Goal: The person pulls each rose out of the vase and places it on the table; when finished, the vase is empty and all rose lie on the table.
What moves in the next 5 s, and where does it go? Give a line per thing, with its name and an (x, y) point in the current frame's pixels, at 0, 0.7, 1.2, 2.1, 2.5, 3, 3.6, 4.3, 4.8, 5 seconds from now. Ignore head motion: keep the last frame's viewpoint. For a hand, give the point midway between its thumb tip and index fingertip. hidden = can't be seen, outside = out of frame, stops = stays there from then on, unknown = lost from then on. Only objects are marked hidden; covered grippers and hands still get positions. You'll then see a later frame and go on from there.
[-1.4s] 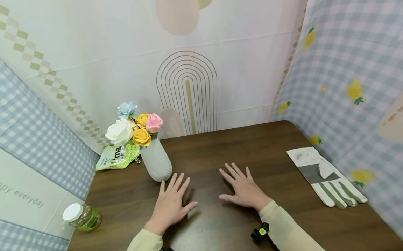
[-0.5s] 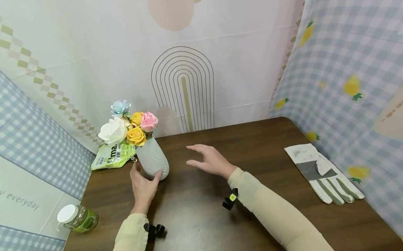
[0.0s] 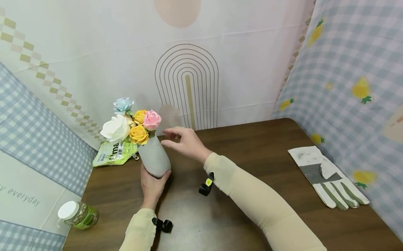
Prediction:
pink rose: (152, 120) (151, 120) (150, 112) (152, 114) (170, 107) (200, 106) (254, 104) (283, 112) (258, 120) (257, 124)
right hand: (165, 138) (152, 137) (148, 125) (150, 132) (158, 124) (179, 118) (223, 112) (266, 130) (264, 137) (263, 141)

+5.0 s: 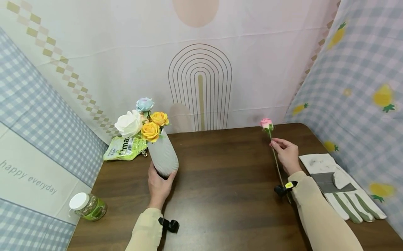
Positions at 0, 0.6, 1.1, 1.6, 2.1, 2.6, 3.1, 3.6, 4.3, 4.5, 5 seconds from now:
pink rose: (266, 123) (267, 134) (265, 135) (267, 136) stops
right hand: (273, 140) (274, 148) (274, 149) (274, 149) (274, 149) (275, 149) (275, 148) (276, 146) (233, 133) (205, 136) (163, 138)

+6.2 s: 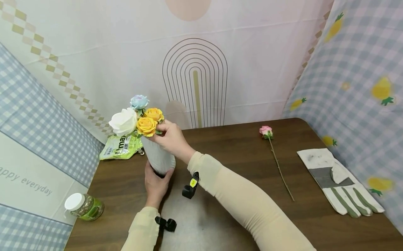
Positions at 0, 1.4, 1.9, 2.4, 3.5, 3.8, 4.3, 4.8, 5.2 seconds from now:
yellow rose: (147, 126) (157, 116) (150, 122) (156, 115) (159, 113) (161, 105) (193, 102) (249, 107) (276, 123)
right hand: (149, 133) (157, 124) (154, 134) (154, 128) (156, 126) (158, 122) (177, 113) (224, 112) (253, 131)

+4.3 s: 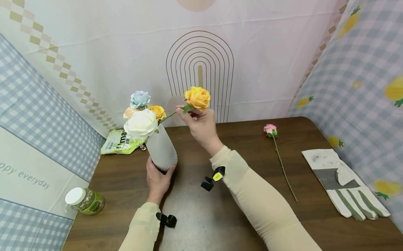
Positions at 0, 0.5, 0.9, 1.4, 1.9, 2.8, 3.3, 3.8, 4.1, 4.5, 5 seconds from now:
yellow rose: (198, 98) (256, 105) (282, 122) (276, 115) (262, 123) (262, 131) stops
right hand: (181, 109) (230, 109) (258, 129) (269, 132) (265, 137) (264, 144) (264, 144) (265, 144) (266, 144) (267, 140) (215, 135)

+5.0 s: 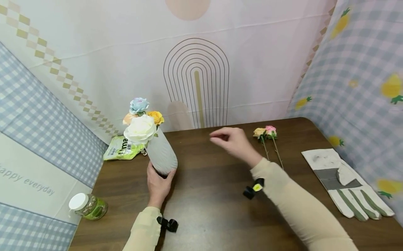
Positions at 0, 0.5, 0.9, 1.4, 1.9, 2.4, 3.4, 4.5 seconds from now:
white rose: (140, 130) (140, 130) (137, 130) (134, 130) (128, 136) (130, 142) (160, 116) (162, 116)
right hand: (213, 138) (159, 138) (149, 140) (143, 138) (142, 137) (144, 137) (156, 126) (160, 126)

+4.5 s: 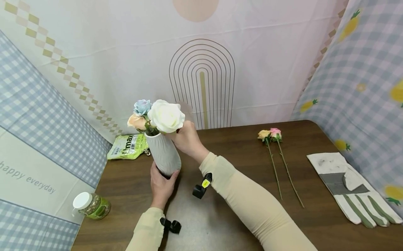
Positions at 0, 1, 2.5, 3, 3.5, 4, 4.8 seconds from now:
white rose: (166, 116) (185, 106) (268, 120) (253, 126) (252, 133) stops
right hand: (165, 126) (177, 116) (261, 135) (255, 142) (255, 147) stops

